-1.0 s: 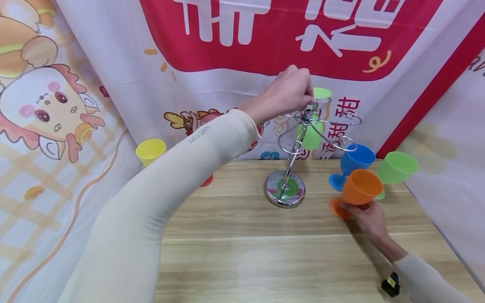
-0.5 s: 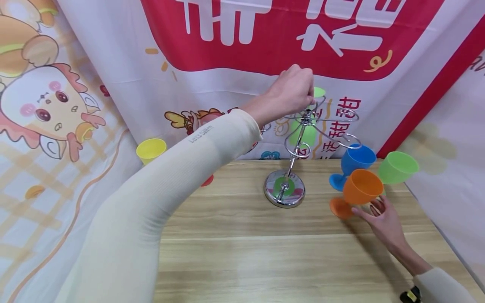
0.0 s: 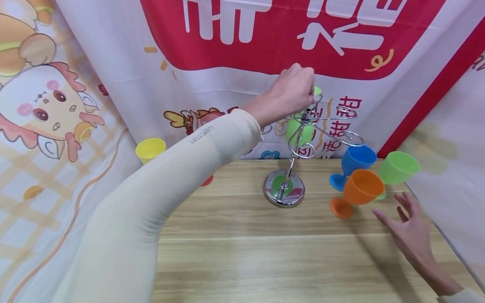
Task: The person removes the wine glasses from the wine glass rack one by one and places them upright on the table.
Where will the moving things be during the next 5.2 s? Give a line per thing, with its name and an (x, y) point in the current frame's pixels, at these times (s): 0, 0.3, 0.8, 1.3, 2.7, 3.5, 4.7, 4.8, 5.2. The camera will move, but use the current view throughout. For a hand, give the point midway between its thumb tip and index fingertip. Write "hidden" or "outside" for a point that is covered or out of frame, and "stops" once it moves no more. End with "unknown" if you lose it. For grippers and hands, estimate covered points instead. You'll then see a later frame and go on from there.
light green plastic wine glass: (301, 128) (296, 128) (293, 128) (290, 129) (290, 124) (290, 127) stops
left hand: (310, 103) (309, 101) (311, 100) (313, 98) (292, 94) (296, 105) (305, 102) stops
right hand: (385, 199) (401, 183) (386, 132) (334, 115) (310, 124) (310, 124) unknown

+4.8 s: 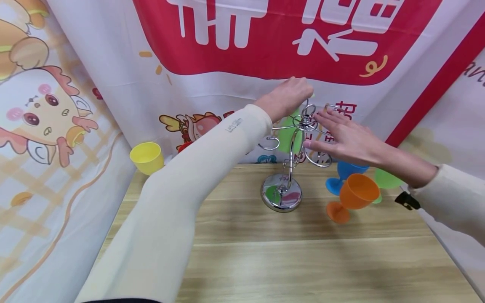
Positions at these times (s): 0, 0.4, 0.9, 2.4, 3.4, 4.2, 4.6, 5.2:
light green plastic wine glass: (289, 133) (288, 133) (283, 132) (240, 122) (214, 156) (228, 209) (239, 214) (249, 204)
left hand: (301, 107) (299, 109) (292, 111) (235, 88) (191, 119) (199, 175) (205, 193) (220, 210)

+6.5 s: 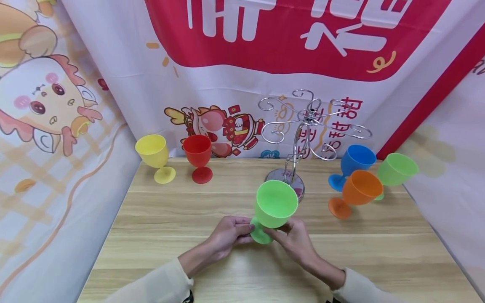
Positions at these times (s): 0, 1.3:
light green plastic wine glass: (273, 210) (276, 221)
left hand: (252, 225) (237, 223)

